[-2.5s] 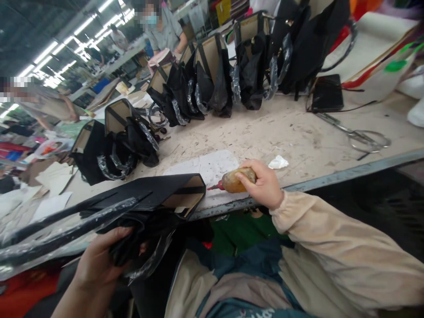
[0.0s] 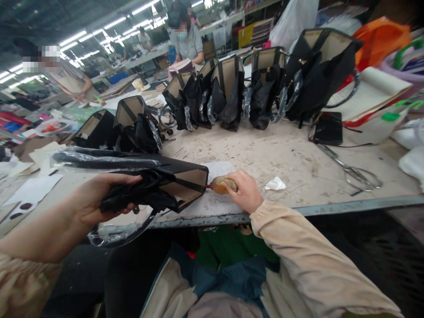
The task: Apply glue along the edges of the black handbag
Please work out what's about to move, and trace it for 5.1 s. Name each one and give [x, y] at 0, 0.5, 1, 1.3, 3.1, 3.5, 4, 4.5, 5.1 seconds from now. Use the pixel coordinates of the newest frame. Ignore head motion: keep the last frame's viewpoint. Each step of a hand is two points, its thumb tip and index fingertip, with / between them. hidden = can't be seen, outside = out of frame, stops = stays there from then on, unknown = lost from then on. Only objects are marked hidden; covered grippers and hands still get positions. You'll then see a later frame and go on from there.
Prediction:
black handbag with tan sides: [158, 182] [152, 194] [156, 190] [154, 190] [165, 190] [165, 190] [169, 188] stops
amber glue bottle with red nozzle: [223, 185] [212, 206] [210, 211] [208, 211] [217, 192] [214, 195] stops
left hand: [136, 185]/[145, 179] [129, 189]/[130, 189] [133, 179]/[135, 180] [134, 179]/[136, 181] [145, 176]/[144, 177] [146, 174]/[145, 176] [154, 166]/[154, 167] [158, 162]/[158, 163] unknown
right hand: [223, 184]/[224, 180] [214, 198]/[215, 195] [211, 207]/[211, 203] [214, 210]/[210, 206] [219, 191]/[219, 188] [217, 194]/[216, 191] [220, 195]/[211, 194] [225, 195]/[215, 190] [221, 194]/[214, 190]

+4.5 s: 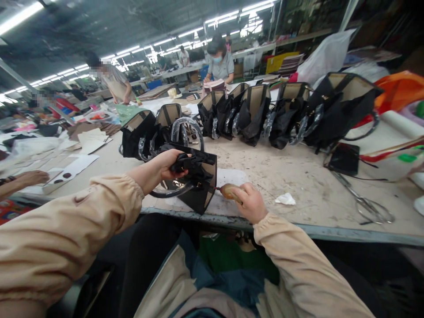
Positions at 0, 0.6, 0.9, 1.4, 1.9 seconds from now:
amber glue bottle with red nozzle: [229, 192] [228, 193] [229, 191] [232, 180] [232, 181]
right hand: [238, 197]/[231, 192] [235, 196]/[229, 191] [234, 193]/[230, 189] [240, 186]/[233, 180] [238, 185]/[233, 181]

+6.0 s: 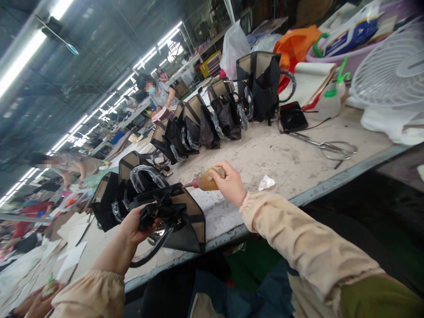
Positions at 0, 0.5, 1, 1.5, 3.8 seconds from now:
amber glue bottle with red nozzle: [209, 180] [209, 180] [207, 183] [207, 183] [220, 188]
right hand: [211, 171]/[212, 170] [210, 173]/[211, 171] [209, 176]/[209, 174] [209, 177]/[209, 174] [221, 173]/[221, 173]

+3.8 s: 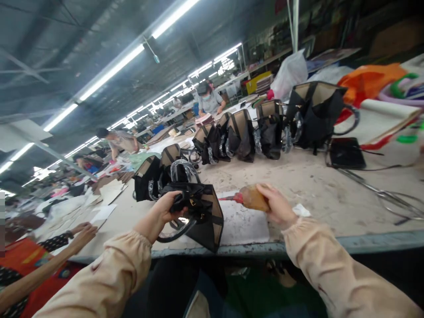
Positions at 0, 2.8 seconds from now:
black handbag with tan sides: [200, 213] [212, 218]
amber glue bottle with red nozzle: [252, 198] [261, 200]
left hand: [184, 194]/[186, 196] [204, 240]/[209, 235]
right hand: [255, 184]/[253, 185] [203, 254]/[207, 257]

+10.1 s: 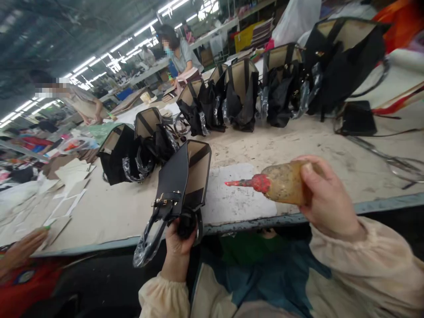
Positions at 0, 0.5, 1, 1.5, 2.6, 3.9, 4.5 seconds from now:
black handbag with tan sides: [182, 184] [185, 187] [188, 188] [189, 190] [193, 193] [196, 195] [195, 197]
amber glue bottle with red nozzle: [282, 183] [260, 205] [255, 207] [256, 208] [262, 198] [264, 203] [271, 183]
right hand: [299, 168]/[295, 166] [269, 201]/[268, 196] [264, 200]/[263, 198] [264, 202]/[262, 199] [268, 194]/[267, 191] [267, 192]/[267, 192] [275, 174]/[276, 175]

